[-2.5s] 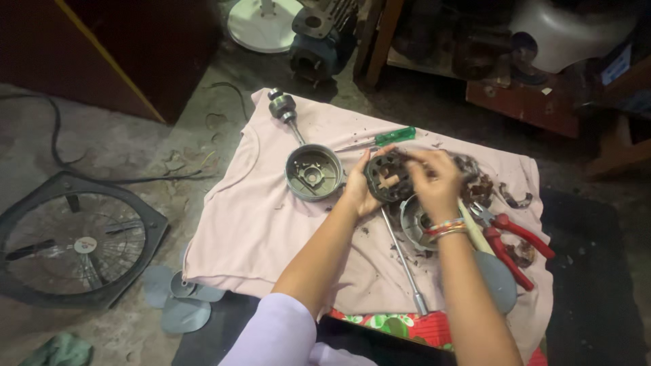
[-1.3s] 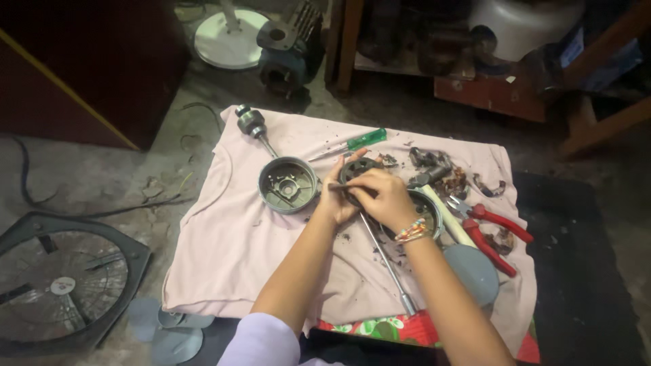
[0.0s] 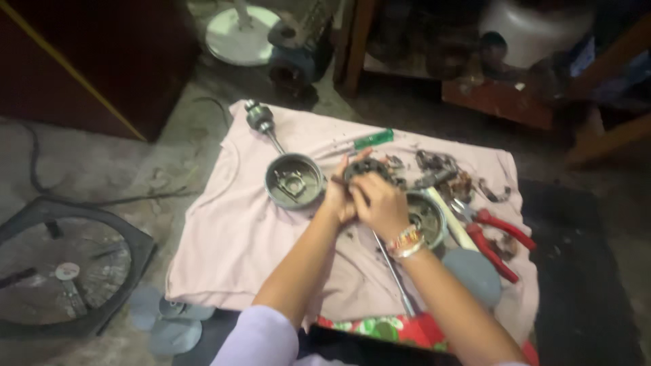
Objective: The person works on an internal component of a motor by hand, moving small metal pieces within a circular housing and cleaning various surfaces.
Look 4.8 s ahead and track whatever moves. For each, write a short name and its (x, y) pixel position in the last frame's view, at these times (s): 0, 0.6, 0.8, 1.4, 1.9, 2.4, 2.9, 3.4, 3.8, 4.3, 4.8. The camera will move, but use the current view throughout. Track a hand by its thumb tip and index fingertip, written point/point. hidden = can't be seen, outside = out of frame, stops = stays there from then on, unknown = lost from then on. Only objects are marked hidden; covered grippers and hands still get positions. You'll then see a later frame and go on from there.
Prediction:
folded brown sandpaper strip: (344, 181) (353, 182) (353, 181) (349, 178) (350, 176) (356, 169) (343, 172) (339, 173) (339, 174) (343, 171) (338, 178)
left hand: (344, 155)/(370, 150) (345, 158)/(371, 154) (344, 159)/(368, 157) (343, 150)/(372, 146) (336, 156)/(370, 154) (332, 154)/(372, 153) (328, 155)/(370, 151) (327, 152)/(368, 152) (329, 153)/(366, 153) (344, 154)/(371, 153) (338, 152)/(369, 150)
right hand: (354, 188)/(353, 182) (362, 190)/(365, 184) (362, 189)/(361, 186) (350, 186)/(358, 185) (357, 185)/(361, 178) (364, 181)/(368, 176) (364, 191)/(356, 182) (364, 190)/(352, 184) (362, 187)/(355, 184) (367, 187)/(362, 183) (361, 195)/(357, 174)

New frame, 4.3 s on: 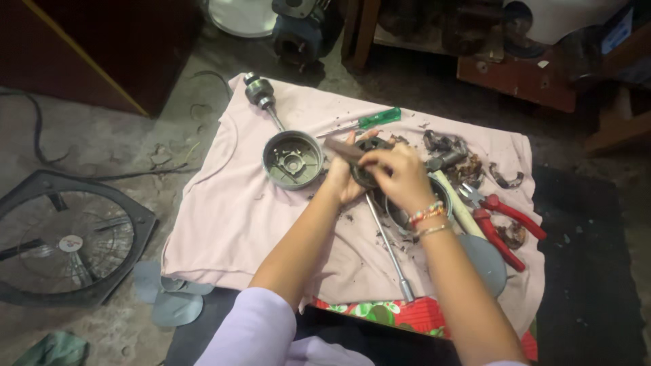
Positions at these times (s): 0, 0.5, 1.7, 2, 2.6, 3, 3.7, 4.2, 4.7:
folded brown sandpaper strip: (346, 150) (340, 158) (355, 168) (347, 149) (348, 154) (348, 156) (347, 145) (349, 142) (345, 153)

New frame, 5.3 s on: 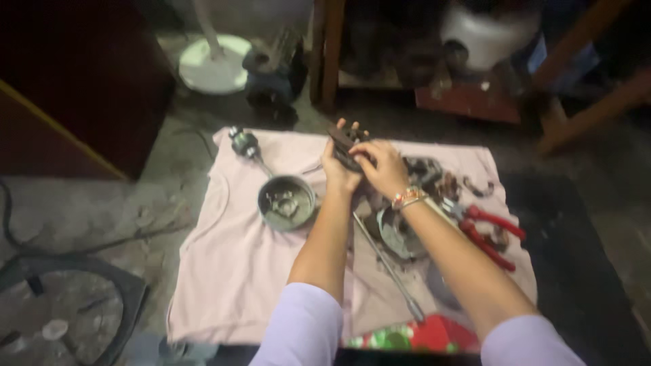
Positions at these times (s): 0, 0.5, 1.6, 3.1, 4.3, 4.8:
folded brown sandpaper strip: (343, 138) (340, 145) (337, 155) (347, 147) stops
left hand: (330, 134)/(342, 119) (331, 135)/(349, 121) (332, 131)/(352, 123) stops
right hand: (358, 159)/(354, 152) (354, 170)/(349, 158) (352, 173)/(353, 169) (354, 165)/(357, 155) (355, 162)/(358, 155) (357, 158)/(359, 154)

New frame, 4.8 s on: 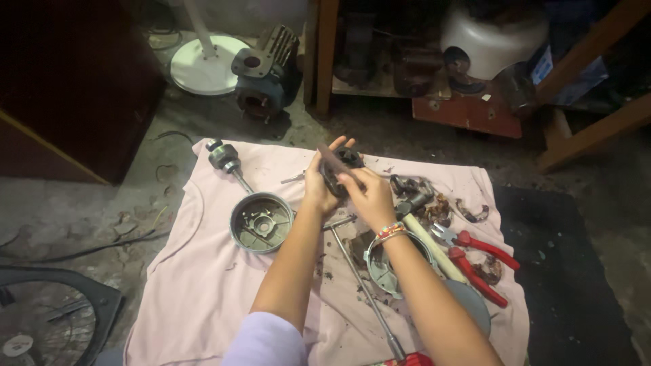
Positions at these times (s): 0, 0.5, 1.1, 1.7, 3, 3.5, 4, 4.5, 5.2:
folded brown sandpaper strip: (335, 163) (335, 162) (338, 171) (340, 175) (326, 169) (329, 171) (334, 168) (337, 165) (329, 177)
right hand: (342, 178)/(345, 173) (348, 173)/(348, 174) (337, 192)/(343, 169) (337, 201)/(338, 191) (342, 186)/(339, 179) (347, 181)/(342, 176) (351, 173)/(349, 168) (348, 184)/(346, 179) (345, 194)/(343, 191)

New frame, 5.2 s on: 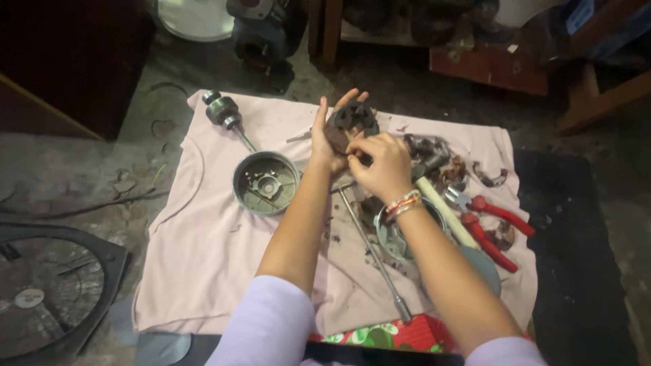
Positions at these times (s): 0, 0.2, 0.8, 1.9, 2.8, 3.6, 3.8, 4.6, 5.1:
folded brown sandpaper strip: (338, 139) (343, 134) (357, 124) (370, 125) (333, 142) (344, 142) (356, 131) (340, 141) (344, 137)
right hand: (354, 159)/(353, 155) (356, 149)/(355, 146) (360, 143)/(365, 142) (376, 138)/(376, 134) (355, 155)/(355, 148) (358, 157)/(359, 151) (364, 147)/(367, 145) (357, 155)/(358, 153) (359, 153)/(359, 151)

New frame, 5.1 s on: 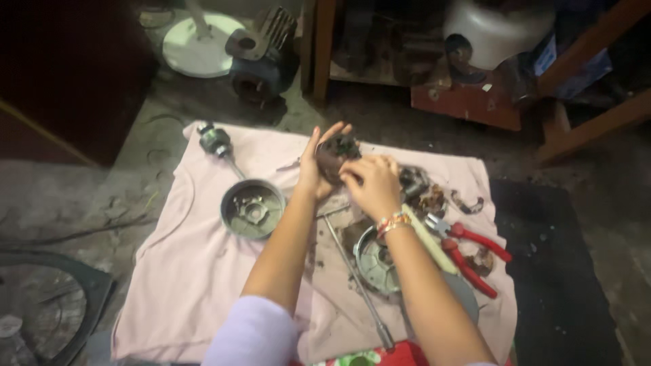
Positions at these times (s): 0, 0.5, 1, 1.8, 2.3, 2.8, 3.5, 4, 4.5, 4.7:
folded brown sandpaper strip: (330, 163) (327, 155) (317, 165) (342, 159) (339, 167) (358, 158) (321, 163) (321, 158) (328, 154) (328, 161)
right hand: (344, 178)/(344, 175) (340, 171)/(343, 167) (337, 177)/(335, 172) (353, 173)/(353, 170) (350, 183)/(351, 181) (364, 164)/(366, 161) (330, 181)/(330, 177) (338, 173)/(338, 169) (339, 174)/(340, 168) (339, 181)/(340, 176)

